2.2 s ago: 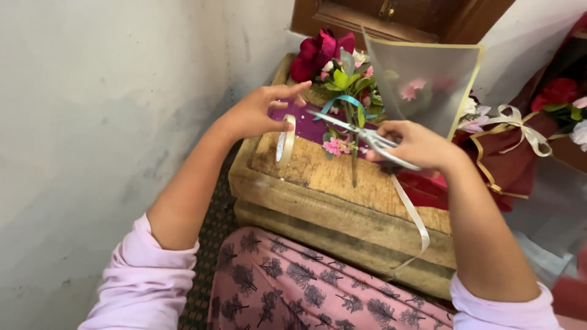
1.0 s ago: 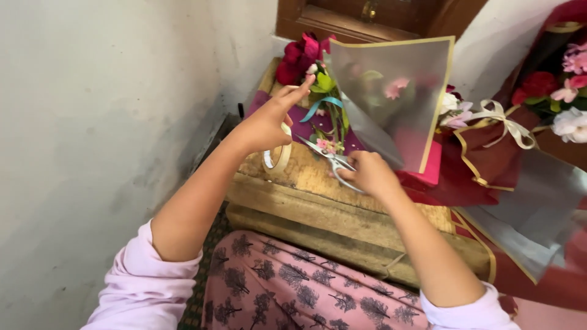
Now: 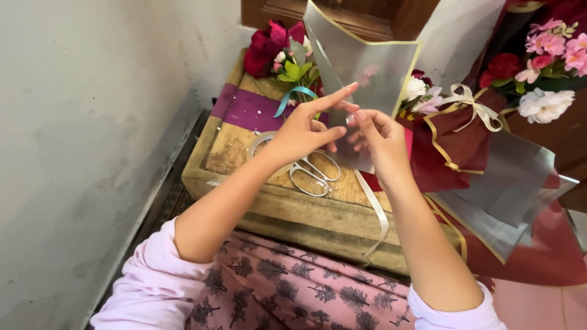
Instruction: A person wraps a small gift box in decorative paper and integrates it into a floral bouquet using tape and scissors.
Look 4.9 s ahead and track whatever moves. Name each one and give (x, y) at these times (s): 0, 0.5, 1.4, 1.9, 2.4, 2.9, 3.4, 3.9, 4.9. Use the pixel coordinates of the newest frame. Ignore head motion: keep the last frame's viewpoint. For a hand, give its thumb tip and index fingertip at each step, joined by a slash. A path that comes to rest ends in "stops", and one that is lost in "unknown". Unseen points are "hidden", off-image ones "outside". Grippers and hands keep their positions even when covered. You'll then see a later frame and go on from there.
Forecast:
translucent gray gold-edged wrapping sheet: (358, 92) (344, 86) (353, 94) (360, 70) (359, 64) (359, 63) (360, 65) (368, 40) (349, 43)
small piece of clear tape: (350, 119) (370, 128) (421, 114) (404, 83) (404, 77) (390, 81) hidden hidden (365, 67)
left hand: (343, 132)/(354, 84) (360, 138)/(374, 96) (295, 114)/(292, 61) (353, 102)/(333, 80) (337, 108)/(345, 76) (340, 110)/(311, 61) (332, 103)/(316, 83) (333, 87)/(325, 83) (342, 93)/(340, 87)
right hand: (362, 112)/(353, 117) (369, 123)/(370, 128) (387, 140)/(426, 110) (364, 101)/(410, 70) (361, 97)/(410, 72) (349, 103)/(393, 80) (345, 107)/(387, 84) (349, 99)/(399, 84) (368, 89)/(368, 82)

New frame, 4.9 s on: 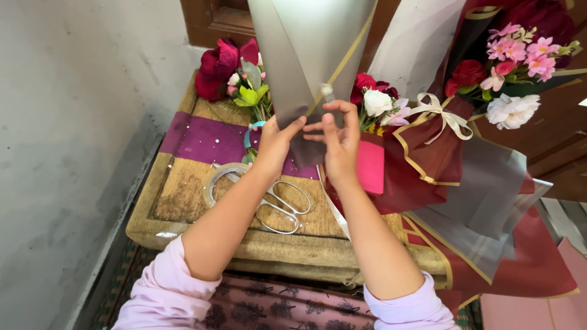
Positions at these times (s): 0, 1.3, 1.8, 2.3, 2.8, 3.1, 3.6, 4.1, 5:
translucent gray gold-edged wrapping sheet: (307, 64) (314, 93) (316, 93) (325, 90) (335, 90) (343, 87) (331, 86) (361, 58) (317, 57)
small piece of clear tape: (327, 90) (313, 119) (315, 123) hidden hidden hidden (324, 122) hidden hidden
left hand: (305, 118)/(303, 111) (308, 138)/(304, 125) (306, 137)/(309, 126) (306, 140)/(312, 127) (305, 135)/(308, 113) (310, 135)/(304, 112) (315, 122)/(303, 124) (340, 103)/(325, 88) (307, 96)/(292, 72)
right hand: (331, 114)/(332, 105) (322, 122)/(331, 133) (322, 127)/(329, 134) (319, 130)/(331, 126) (332, 117)/(346, 118) (328, 128)/(338, 116) (326, 127)/(339, 115) (354, 102)/(370, 90) (353, 134)/(384, 127)

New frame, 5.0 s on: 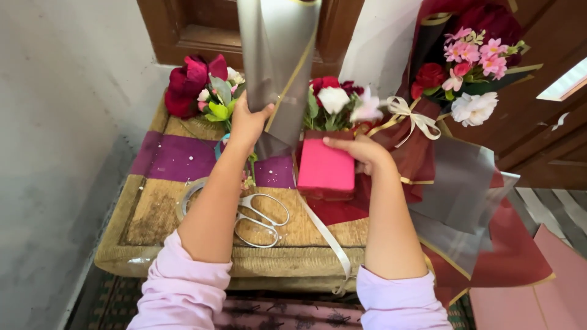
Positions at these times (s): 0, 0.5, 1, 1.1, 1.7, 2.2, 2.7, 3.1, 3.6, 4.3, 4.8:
translucent gray gold-edged wrapping sheet: (279, 69) (241, 53) (280, 68) (276, 70) (282, 107) (288, 163) (298, 163) (298, 163) (298, 163) (278, 182) (290, 180)
pink box with flowers: (327, 165) (328, 139) (331, 132) (332, 131) (341, 148) (354, 188) (359, 192) (361, 166) (315, 191) (313, 195) (320, 186)
left hand: (278, 107)/(262, 85) (243, 96)/(224, 77) (281, 101)/(266, 74) (286, 104)/(271, 79) (290, 144)/(263, 111) (302, 188)/(261, 157) (354, 184)/(317, 161) (349, 164)/(313, 128) (308, 195)/(276, 168) (290, 183)/(248, 161) (307, 173)/(270, 143)
right hand: (325, 141)/(357, 133) (337, 116)/(340, 117) (338, 113)/(352, 102) (339, 112)/(356, 100) (342, 126)/(363, 119) (365, 158)/(379, 153) (376, 161)/(379, 158) (381, 129)/(382, 123) (329, 163)/(326, 164) (322, 169)/(340, 172) (331, 163)/(335, 162)

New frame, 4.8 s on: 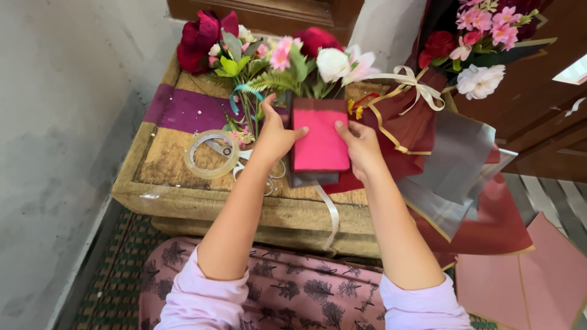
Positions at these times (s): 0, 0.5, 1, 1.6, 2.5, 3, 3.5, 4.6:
translucent gray gold-edged wrapping sheet: (288, 115) (307, 73) (324, 33) (327, 26) (323, 22) (334, 23) (336, 17) (378, 131)
pink box with flowers: (320, 136) (334, 116) (328, 124) (326, 126) (323, 121) (323, 118) (322, 116) (320, 128)
left hand: (309, 129)/(276, 97) (324, 117)/(307, 79) (318, 133)/(300, 83) (317, 136)/(306, 98) (313, 127)/(302, 95) (338, 137)/(303, 85) (337, 138)/(299, 82) (332, 150)/(324, 87)
right hand: (334, 121)/(339, 122) (351, 108)/(363, 94) (342, 124)/(357, 102) (340, 128)/(364, 107) (341, 127)/(364, 109) (339, 128)/(360, 113) (340, 128)/(357, 110) (352, 153)/(363, 143)

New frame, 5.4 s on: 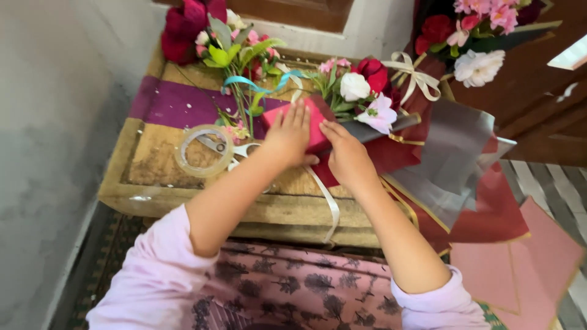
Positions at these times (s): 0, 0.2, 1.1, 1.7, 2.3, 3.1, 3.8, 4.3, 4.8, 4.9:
roll of clear tape: (205, 151) (205, 151) (218, 116) (315, 54) (313, 62) (306, 59) (277, 83) (272, 85) stops
pink box with flowers: (299, 125) (299, 130) (290, 113) stops
left hand: (316, 162)/(306, 108) (320, 162)/(306, 118) (229, 138)/(212, 137) (306, 88)/(318, 68) (314, 97)/(311, 88) (314, 94)/(310, 88) (270, 32)/(256, 71) (271, 35)/(253, 68) (265, 29)/(250, 65) (264, 30)/(249, 64)
right hand: (341, 149)/(319, 127) (337, 152)/(320, 135) (247, 112)/(229, 95) (316, 80)/(344, 28) (315, 95)/(344, 47) (313, 90)/(334, 51) (291, 107)/(294, 78) (287, 115)/(292, 80) (290, 108)/(295, 83) (290, 107)/(295, 84)

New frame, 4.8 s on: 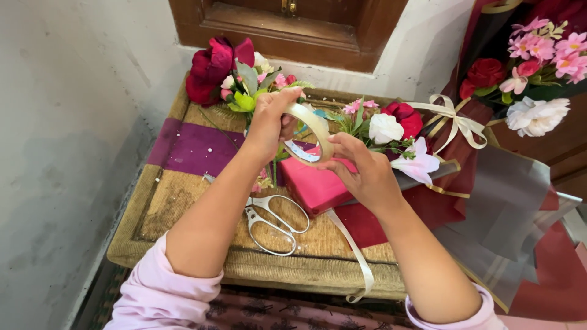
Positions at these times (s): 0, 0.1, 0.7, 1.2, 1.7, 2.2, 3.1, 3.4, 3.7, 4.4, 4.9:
roll of clear tape: (305, 134) (305, 134) (332, 117) (340, 107) (350, 104) (344, 135) (348, 145) (331, 122) (330, 121) (341, 133) (341, 135)
left hand: (300, 83)/(282, 119) (299, 83)/(281, 117) (301, 77)/(325, 97) (335, 117)/(338, 79) (327, 102)/(316, 95) (340, 129)/(345, 125) (319, 106)/(331, 126) (297, 91)/(309, 109) (344, 120)/(330, 88) (330, 110)/(330, 106) (345, 124)/(357, 102)
right hand: (323, 162)/(330, 137) (323, 161)/(330, 137) (365, 117)/(372, 93) (368, 118)/(367, 96) (350, 129)/(364, 111) (351, 131)/(355, 105) (351, 156)/(374, 156) (348, 151)/(367, 138) (351, 141)/(363, 126) (355, 142)/(370, 132) (352, 137)/(360, 125)

